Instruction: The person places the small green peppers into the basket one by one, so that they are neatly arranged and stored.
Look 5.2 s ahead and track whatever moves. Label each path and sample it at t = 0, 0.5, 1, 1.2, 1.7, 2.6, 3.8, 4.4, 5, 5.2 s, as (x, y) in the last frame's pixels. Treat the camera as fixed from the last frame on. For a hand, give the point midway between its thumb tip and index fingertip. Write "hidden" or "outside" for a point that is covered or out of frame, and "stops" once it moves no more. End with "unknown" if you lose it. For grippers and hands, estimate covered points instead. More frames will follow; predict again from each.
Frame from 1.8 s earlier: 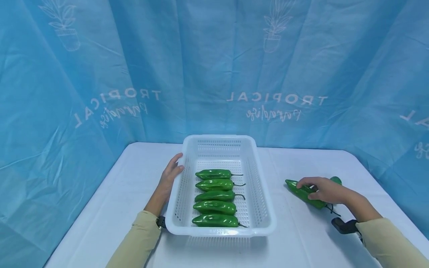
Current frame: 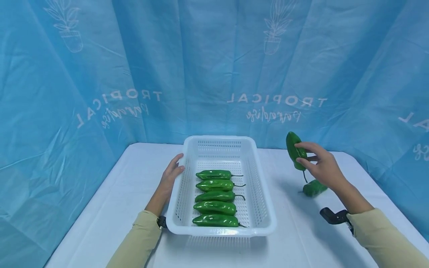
green pepper: (296, 151) (291, 153) (279, 152) (267, 149) (241, 151) (215, 157) (212, 166) stops
right hand: (299, 154) (292, 154) (278, 155) (267, 153) (243, 156) (217, 159) (214, 165) (214, 167) (214, 164) (216, 160)

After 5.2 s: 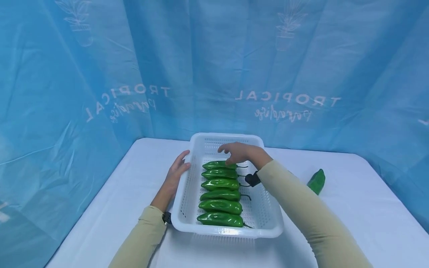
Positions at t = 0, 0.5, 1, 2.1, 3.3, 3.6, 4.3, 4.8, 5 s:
green pepper: (316, 182) (316, 182) (316, 182) (316, 182) (321, 188) (322, 189) (324, 187) (323, 178) (324, 177)
right hand: (223, 158) (255, 163) (292, 179) (323, 178) (318, 185) (317, 185) (317, 186) (317, 179) (318, 177)

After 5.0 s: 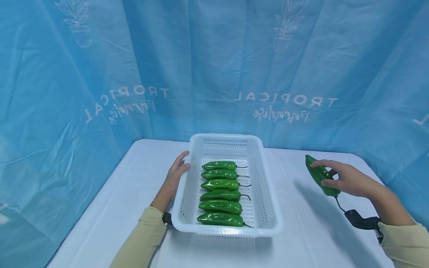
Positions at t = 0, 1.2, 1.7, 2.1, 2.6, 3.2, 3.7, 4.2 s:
green pepper: (322, 176) (265, 172) (252, 175) (248, 172) (237, 162) (221, 154) stops
right hand: (317, 177) (262, 175) (248, 179) (244, 177) (235, 166) (220, 153) stops

